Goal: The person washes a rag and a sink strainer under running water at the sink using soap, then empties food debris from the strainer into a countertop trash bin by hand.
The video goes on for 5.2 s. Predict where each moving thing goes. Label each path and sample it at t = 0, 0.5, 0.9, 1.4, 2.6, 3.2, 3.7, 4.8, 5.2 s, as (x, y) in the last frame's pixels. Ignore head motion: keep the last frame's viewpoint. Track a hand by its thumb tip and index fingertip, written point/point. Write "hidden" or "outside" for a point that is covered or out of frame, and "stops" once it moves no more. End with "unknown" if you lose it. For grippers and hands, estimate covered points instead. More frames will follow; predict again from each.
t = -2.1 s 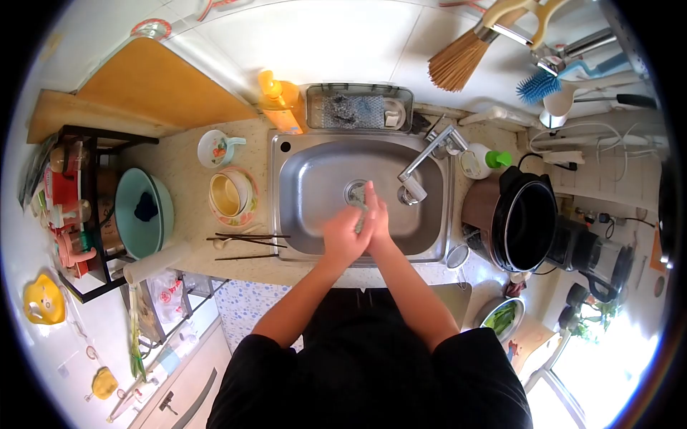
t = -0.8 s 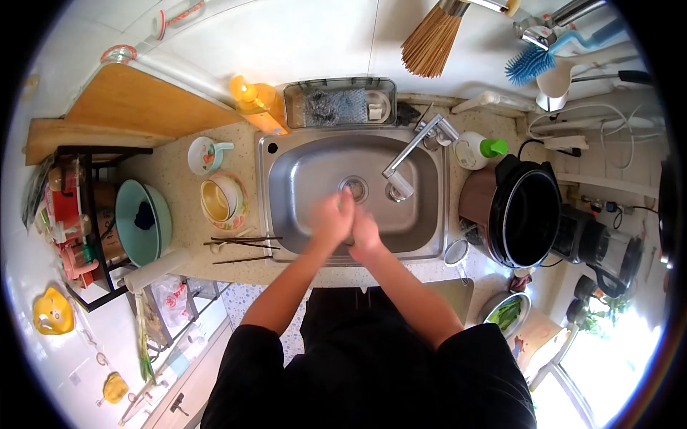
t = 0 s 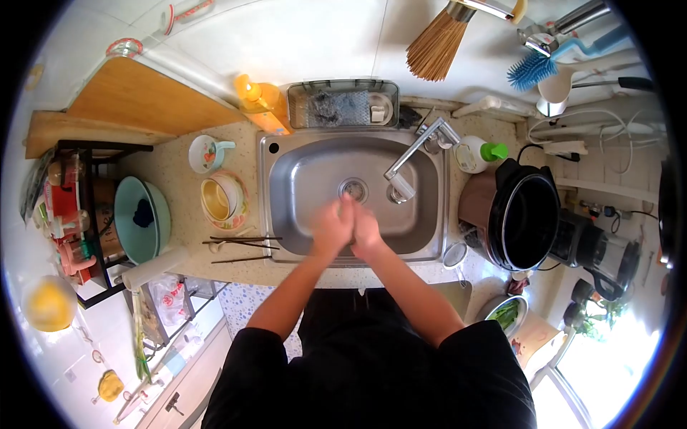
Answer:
green rag: (348, 238) (340, 228) (345, 212) (352, 215) (349, 217) (329, 205) (338, 206) (348, 223) (359, 229)
left hand: (348, 197)/(346, 211) (329, 184)/(337, 200) (311, 195)/(336, 197) (358, 221)/(351, 232) (362, 226)/(357, 235) (337, 228)/(344, 211) (321, 206)/(341, 201) (316, 225)/(317, 211) (334, 231)/(333, 230)
right hand: (353, 198)/(340, 203) (344, 206)/(337, 219) (365, 208)/(367, 203) (364, 189)/(357, 202) (353, 196)/(342, 207) (344, 220)/(339, 195) (363, 205)/(359, 199) (369, 227)/(375, 215) (381, 221)/(390, 219)

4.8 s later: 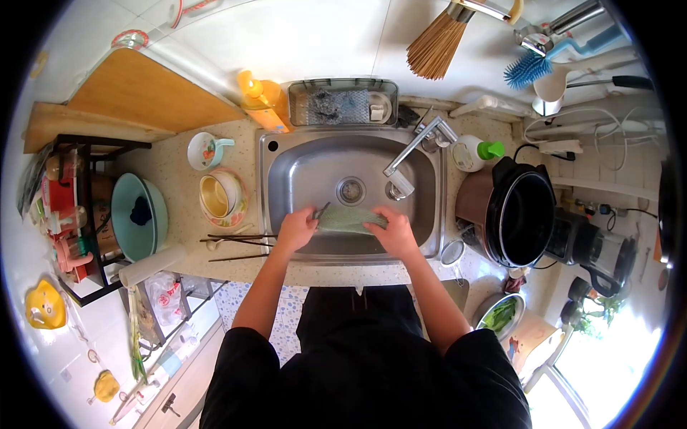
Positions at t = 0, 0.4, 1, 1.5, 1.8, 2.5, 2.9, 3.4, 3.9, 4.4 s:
green rag: (347, 220) (358, 226) (359, 224) (358, 224) (355, 230) (348, 243) (344, 241) (340, 230) (334, 218) hidden
left hand: (314, 222)/(316, 209) (332, 228)/(332, 227) (360, 217)/(355, 216) (372, 223)/(361, 229) (377, 230)/(365, 234) (360, 209)/(353, 214) (358, 207)/(349, 214) (371, 229)/(359, 230) (328, 194)/(314, 209) (367, 212)/(356, 223)
right hand: (368, 224)/(374, 211) (380, 218)/(389, 216) (357, 206)/(350, 209) (355, 206)/(346, 209) (358, 209)/(351, 208) (351, 202)/(347, 212) (351, 211)/(339, 215) (354, 210)/(343, 212) (348, 204)/(343, 219) (354, 207)/(343, 207)

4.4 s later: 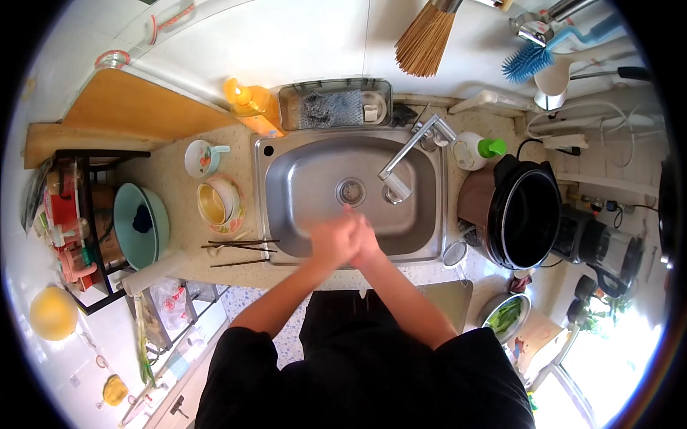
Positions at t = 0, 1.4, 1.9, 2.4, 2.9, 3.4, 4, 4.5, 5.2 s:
green rag: hidden (365, 226) (359, 227) (352, 254) (347, 240) (346, 245) hidden hidden (360, 223)
left hand: (361, 218)/(352, 230) (364, 216)/(348, 232) (382, 237)/(368, 245) (361, 219)/(349, 232) (350, 204)/(341, 218) (348, 206)/(340, 215) (367, 216)/(357, 227) (385, 234)/(374, 237) (343, 210)/(358, 214)
right hand: (351, 211)/(340, 211) (366, 197)/(359, 216) (351, 212)/(345, 217) (348, 220)/(343, 228) (343, 228)/(340, 235) (353, 223)/(347, 237) (360, 216)/(347, 226) (372, 222)/(359, 217) (356, 214)/(363, 211)

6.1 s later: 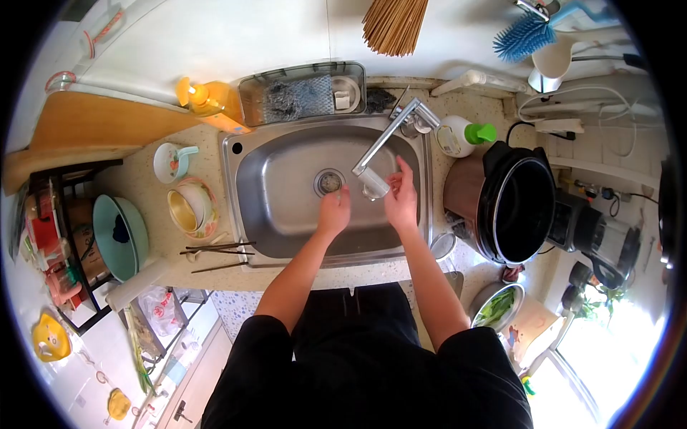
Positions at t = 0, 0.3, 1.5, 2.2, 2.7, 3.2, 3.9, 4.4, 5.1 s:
green rag: (336, 195) hidden hidden hidden hidden hidden hidden (352, 189) (361, 193)
left hand: (345, 187)/(344, 203) (358, 188)/(356, 197) (344, 167)/(359, 162) (329, 168)/(358, 161) (345, 173)/(369, 165) (337, 166)/(354, 161) (351, 178)/(364, 171) (339, 167)/(357, 162) (323, 180)/(334, 173)
right hand: (387, 183)/(399, 160) (382, 151)/(404, 122) (348, 183)/(351, 166) (349, 178)/(348, 169) (345, 183)/(341, 170) (343, 197)/(342, 174) (343, 195)/(347, 171) (354, 199)/(353, 180) (361, 183)/(360, 179)

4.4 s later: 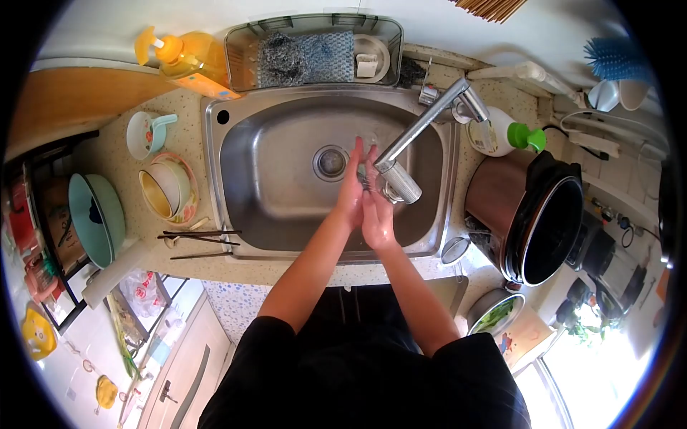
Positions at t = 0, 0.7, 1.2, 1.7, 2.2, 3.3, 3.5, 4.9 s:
left hand: (350, 150)/(371, 145) (328, 164)/(341, 154) (326, 171)/(342, 159) (351, 167)/(370, 160) (368, 178)/(363, 176) (344, 168)/(364, 165) (334, 164)/(364, 160) (369, 167)/(388, 160)
right hand: (365, 192)/(367, 168) (375, 171)/(373, 165) (376, 154)/(368, 179) (357, 174)/(363, 162) (380, 191)/(384, 174) (360, 203)/(360, 197) (355, 216)/(354, 208) (368, 157)/(386, 137)

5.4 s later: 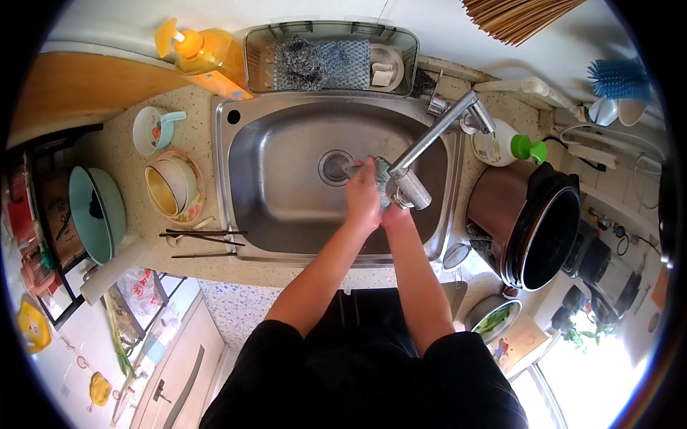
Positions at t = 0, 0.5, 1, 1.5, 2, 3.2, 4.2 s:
green rag: (379, 178) (385, 174) (373, 180) (381, 179) (375, 173) (385, 193) (380, 197)
left hand: (369, 159)/(381, 164) (382, 163)/(379, 166) (357, 150)/(367, 146) (344, 163)/(374, 157) (349, 162)/(371, 154) (378, 165)/(399, 164) (378, 176)/(388, 160)
right hand: (402, 162)/(373, 159) (384, 172)/(371, 163) (378, 183)/(378, 168) (383, 165)/(378, 162) (383, 152)/(381, 162) (425, 148)/(426, 127) (415, 118)/(433, 87)

